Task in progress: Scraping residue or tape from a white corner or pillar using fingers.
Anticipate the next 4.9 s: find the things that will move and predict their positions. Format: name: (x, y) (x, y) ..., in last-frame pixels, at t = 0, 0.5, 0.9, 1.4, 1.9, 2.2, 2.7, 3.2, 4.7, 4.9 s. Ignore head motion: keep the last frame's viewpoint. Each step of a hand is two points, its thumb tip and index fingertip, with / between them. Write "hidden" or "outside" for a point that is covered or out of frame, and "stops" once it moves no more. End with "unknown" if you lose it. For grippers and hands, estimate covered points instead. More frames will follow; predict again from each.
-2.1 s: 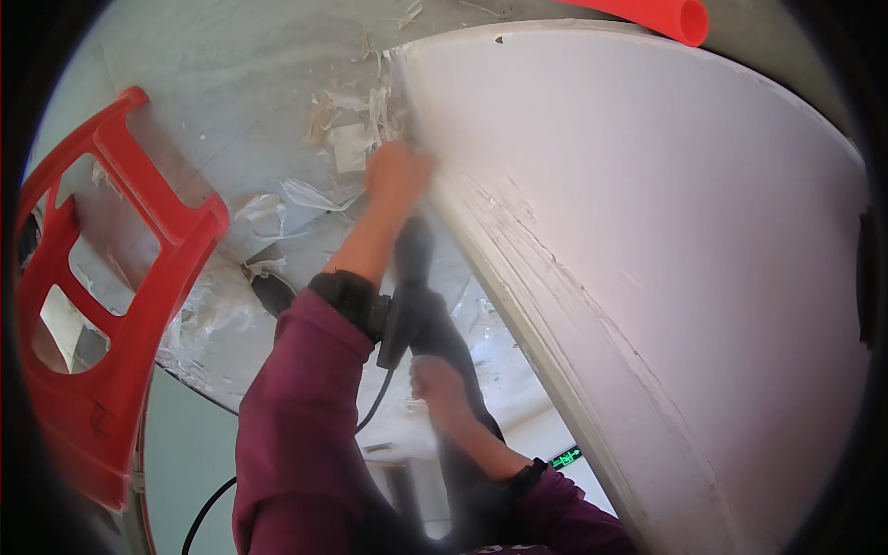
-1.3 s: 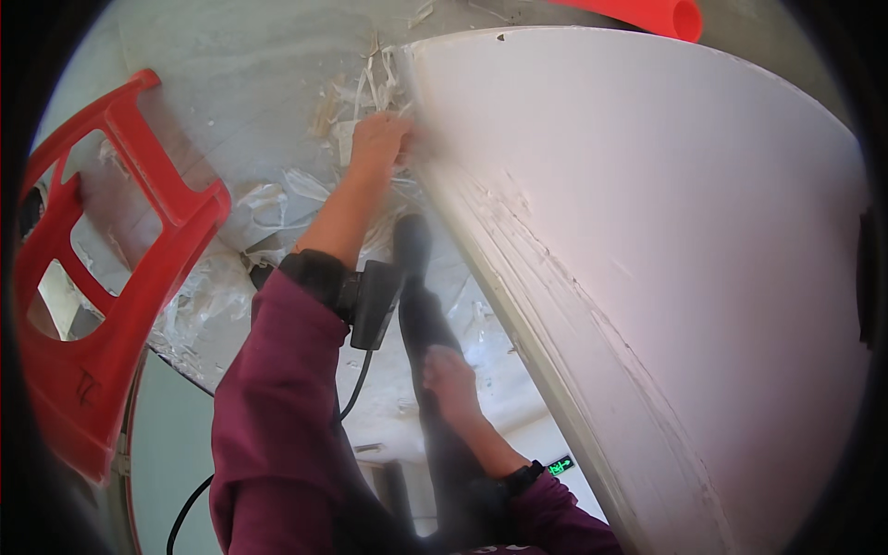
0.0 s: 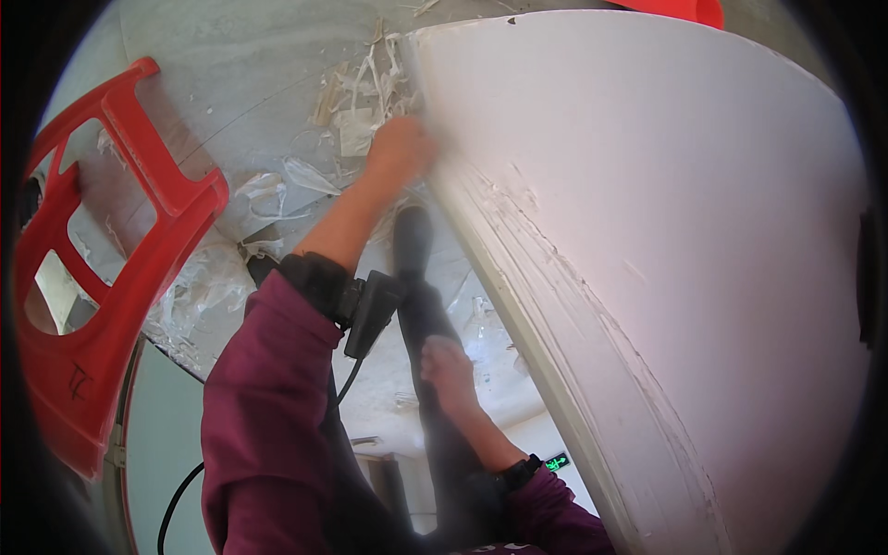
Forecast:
left hand: (429, 144)/(419, 150) (428, 132)/(423, 140) (430, 128)/(427, 137) (413, 127)/(411, 140) (403, 124)/(394, 136) (423, 135)/(410, 122) (427, 162)/(420, 160) (429, 157)/(423, 163) (442, 168)/(424, 170) (441, 163)/(424, 167)
right hand: (434, 346)/(427, 340) (436, 340)/(428, 332) (430, 334)/(425, 324) (422, 209)/(408, 202) (426, 155)/(412, 163) (417, 155)/(406, 146) (369, 161)/(382, 147) (409, 162)/(408, 139) (408, 283)/(407, 283) (424, 288)/(421, 288)

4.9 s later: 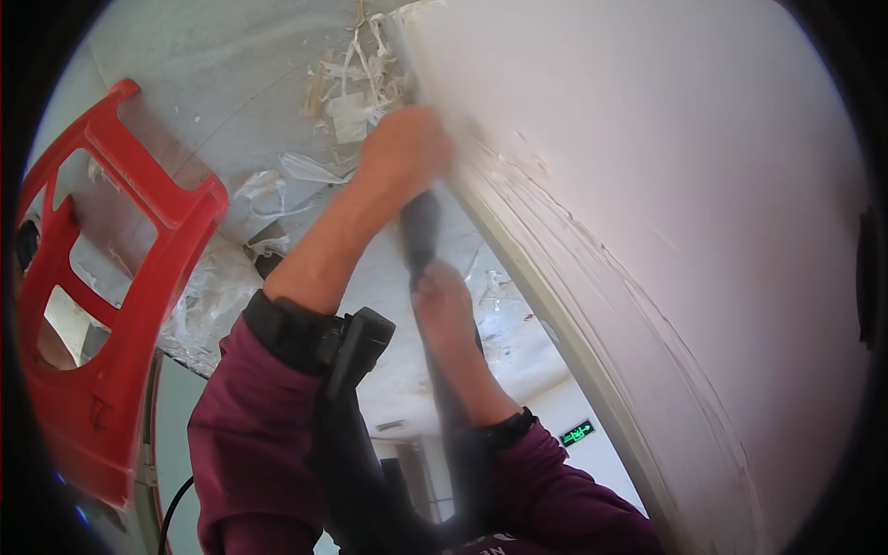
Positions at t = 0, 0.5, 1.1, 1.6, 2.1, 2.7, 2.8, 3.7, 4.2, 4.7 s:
short white masking tape scrap: hidden hidden (462, 140) (647, 180) hidden hidden hidden hidden hidden hidden
left hand: (440, 140)/(423, 146) (447, 127)/(438, 142) (459, 111)/(454, 134) (669, 73)/(634, 135) (406, 169)/(409, 137) (474, 208)/(460, 208) (475, 208)/(457, 209) (449, 202)/(467, 183) (450, 206)/(470, 191) (450, 217)/(468, 199)
right hand: (437, 268)/(433, 268) (442, 284)/(438, 283) (450, 286)/(448, 280) (460, 279)/(456, 273) (464, 292)/(460, 286) (434, 315)/(430, 311) (433, 316)/(429, 312) (457, 312)/(452, 309) (426, 333)/(424, 324) (430, 319)/(427, 318)

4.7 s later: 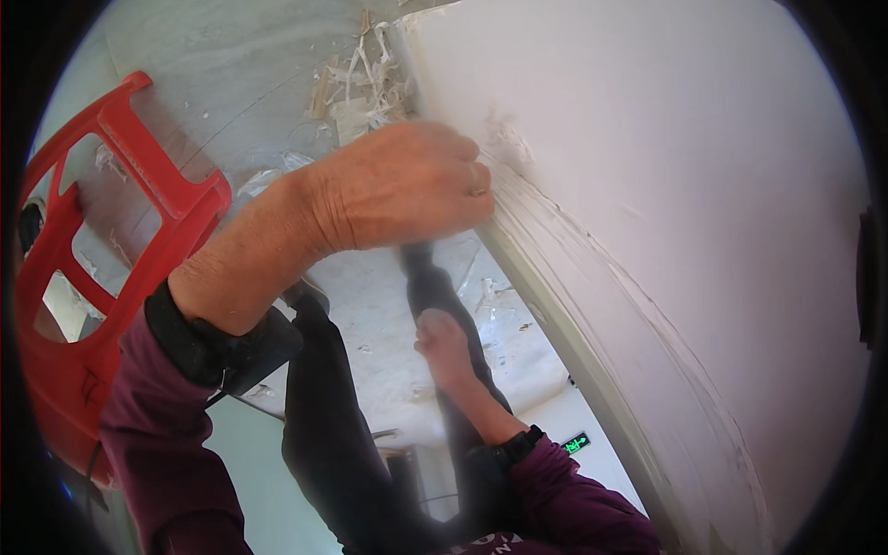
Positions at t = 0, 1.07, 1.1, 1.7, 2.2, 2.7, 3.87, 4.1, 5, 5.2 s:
thin white masking tape strip: hidden hidden hidden hidden hidden hidden (549, 208) (525, 214) (625, 290) (692, 373)
left hand: (445, 211)/(462, 194) (458, 202)/(474, 190) (460, 202)/(473, 191) (473, 192)/(494, 181) (469, 213)/(472, 203) (475, 196)/(493, 187) (494, 226)/(508, 217) (478, 228)/(502, 217) (604, 262)/(597, 268) (674, 347)/(660, 348)
right hand: (425, 321)/(422, 319) (419, 319)/(417, 317) (419, 319)/(417, 317) (420, 313)/(418, 311) (422, 310)/(420, 308) (429, 306)/(427, 304) (428, 305)/(427, 302) (426, 302)/(426, 300) (426, 311)/(426, 306) (431, 309)/(429, 305)

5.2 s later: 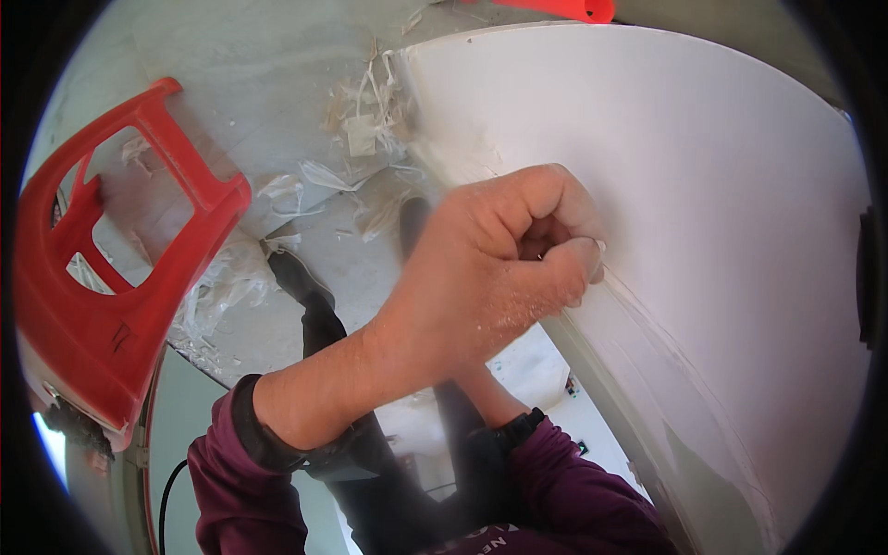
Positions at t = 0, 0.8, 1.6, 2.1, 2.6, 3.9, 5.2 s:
left hand: (590, 255)/(581, 258) (468, 272)/(451, 283) (525, 254)/(505, 264) (508, 231)/(486, 242) (521, 263)/(501, 269) (515, 259)/(500, 262) (514, 261)/(503, 274)
right hand: (429, 299)/(427, 296) (420, 312)/(419, 309) (427, 310)/(427, 308) (436, 305)/(434, 300) (428, 311)/(428, 307) (452, 302)/(445, 298) (471, 299)/(466, 293)

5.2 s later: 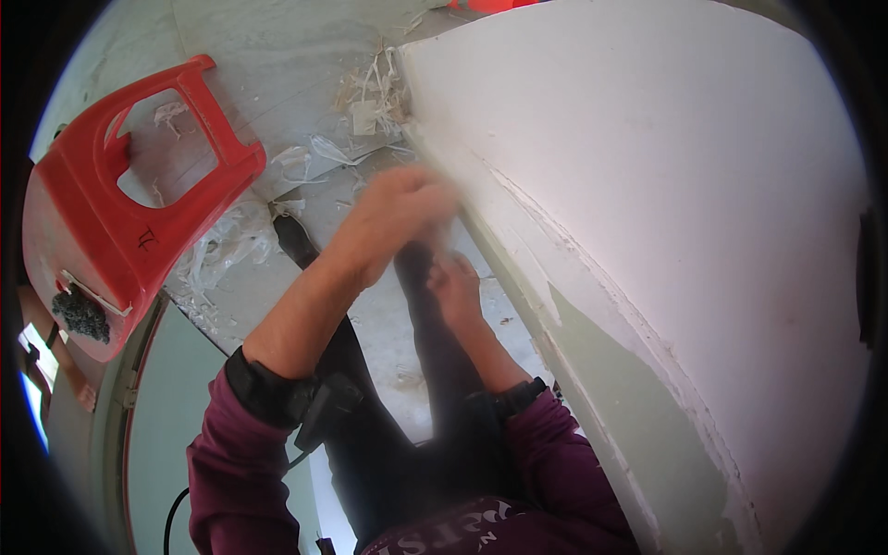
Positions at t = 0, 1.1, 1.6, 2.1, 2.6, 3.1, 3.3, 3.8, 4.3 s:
left hand: (454, 189)/(449, 203) (464, 189)/(452, 210) (450, 239)/(447, 208) (482, 289)/(523, 261) (489, 282)/(532, 238) (489, 303)/(523, 263) (495, 305)/(526, 262) (488, 309)/(519, 259) (500, 295)/(529, 252)
right hand: (444, 256)/(441, 253) (439, 254)/(431, 248) (436, 256)/(432, 254) (427, 270)/(420, 267) (426, 262)/(418, 258) (405, 272)/(404, 272) (416, 280)/(408, 272) (435, 265)/(449, 254) (436, 269)/(462, 262)

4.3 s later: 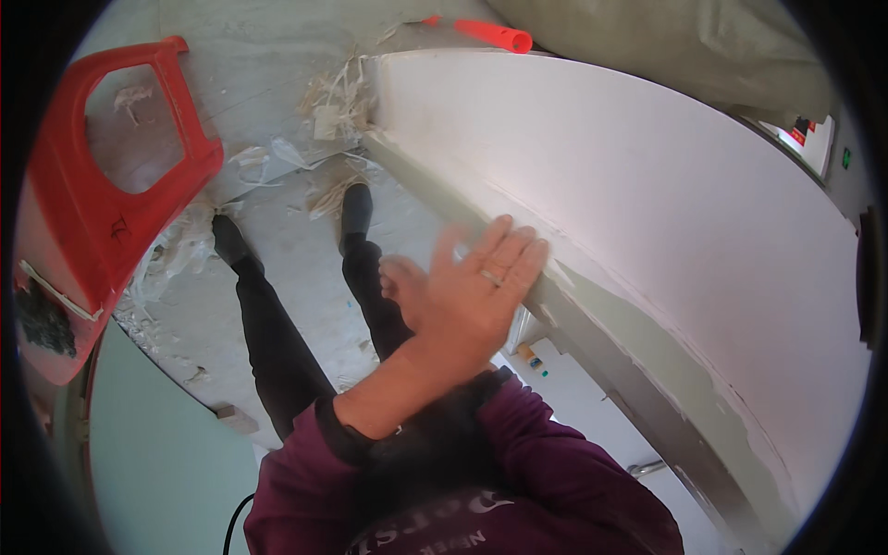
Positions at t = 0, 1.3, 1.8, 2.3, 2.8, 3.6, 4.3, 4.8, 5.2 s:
left hand: (499, 279)/(530, 241) (495, 261)/(531, 232) (500, 268)/(530, 251) (490, 262)/(511, 245) (504, 265)/(515, 248) (491, 252)/(510, 237) (496, 265)/(514, 245) (463, 215)/(478, 203) (273, 253)/(280, 263)
right hand: (412, 268)/(437, 260) (412, 263)/(434, 252) (408, 263)/(429, 251) (395, 261)/(398, 250) (397, 253)/(386, 251) (394, 250)/(384, 249) (394, 257)/(385, 258) (386, 239)/(381, 241) (291, 230)/(295, 235)

